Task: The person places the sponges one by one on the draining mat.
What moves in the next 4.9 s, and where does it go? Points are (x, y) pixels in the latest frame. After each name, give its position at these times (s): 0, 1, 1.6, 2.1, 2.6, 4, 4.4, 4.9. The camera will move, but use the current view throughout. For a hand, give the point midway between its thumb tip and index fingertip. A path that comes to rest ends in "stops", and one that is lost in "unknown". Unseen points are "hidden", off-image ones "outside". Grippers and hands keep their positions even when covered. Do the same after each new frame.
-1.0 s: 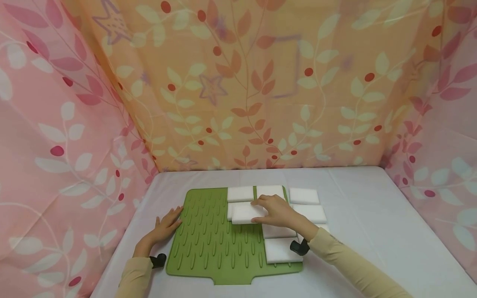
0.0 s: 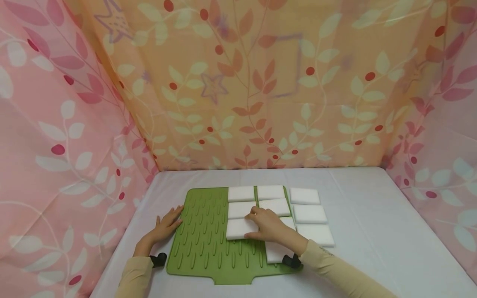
right hand: (244, 230) (249, 227) (262, 218) (276, 211) (291, 200) (307, 196) stops

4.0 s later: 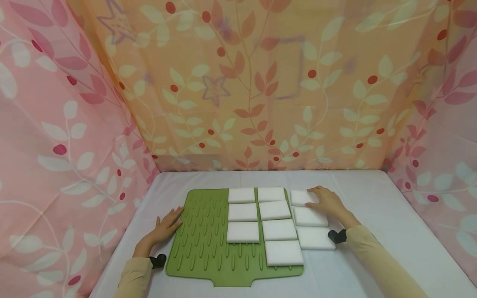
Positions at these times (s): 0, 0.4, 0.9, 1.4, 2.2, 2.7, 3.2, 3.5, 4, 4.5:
white rectangular sponge: (305, 198) (305, 197) (304, 197) (300, 193) (286, 195) (278, 201) (269, 211) (261, 216) (254, 228) (249, 238)
right hand: (307, 198) (307, 198) (306, 197) (302, 194) (288, 197) (280, 203) (269, 212) (263, 217) (254, 230) (248, 240)

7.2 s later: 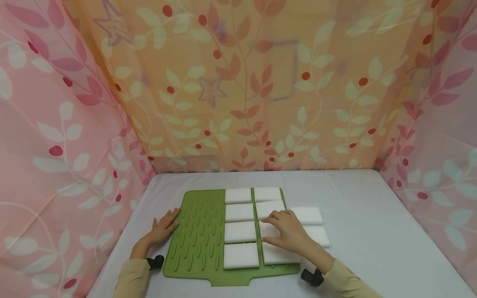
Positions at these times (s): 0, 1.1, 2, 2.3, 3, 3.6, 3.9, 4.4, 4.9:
white rectangular sponge: (307, 215) (307, 215) (305, 215) (305, 215) (306, 211) (295, 200) (285, 199) (270, 200) (256, 202)
right hand: (261, 232) (290, 214) (303, 217) (305, 217) (305, 213) (295, 202) (285, 201) (270, 201) (256, 204)

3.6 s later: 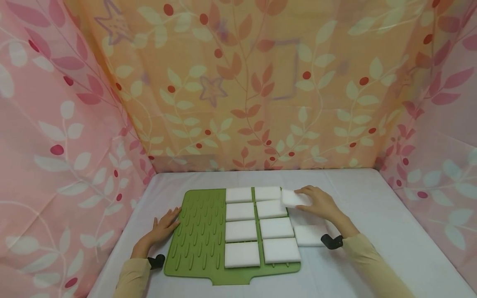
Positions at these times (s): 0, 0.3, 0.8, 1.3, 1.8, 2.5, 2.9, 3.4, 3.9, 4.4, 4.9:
white rectangular sponge: (297, 199) (287, 198) (272, 199) (258, 201) (247, 204) (234, 206) (228, 207) (218, 208) (211, 210) (207, 212) (207, 215)
right hand: (295, 201) (285, 200) (271, 200) (257, 203) (245, 206) (232, 207) (225, 208) (215, 210) (207, 211) (204, 213) (204, 214)

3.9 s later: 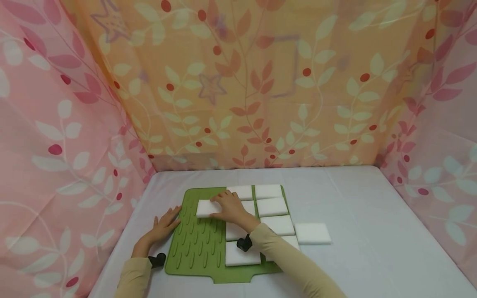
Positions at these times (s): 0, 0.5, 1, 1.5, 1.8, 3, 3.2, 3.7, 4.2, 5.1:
right hand: (208, 210) (204, 212) (204, 213) (205, 211) (209, 210) (231, 206) (234, 206) (245, 207) (258, 208) (286, 211)

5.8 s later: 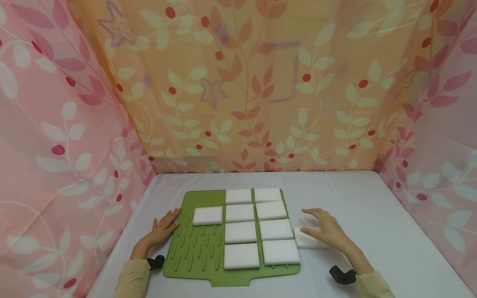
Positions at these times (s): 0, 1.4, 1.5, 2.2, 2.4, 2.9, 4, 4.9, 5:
white rectangular sponge: (309, 238) (311, 236) (312, 236) (317, 232) (316, 228) (304, 223) (275, 222) (252, 219) (250, 220)
right hand: (302, 221) (317, 239) (317, 239) (324, 233) (322, 230) (311, 225) (280, 223) (257, 221) (255, 221)

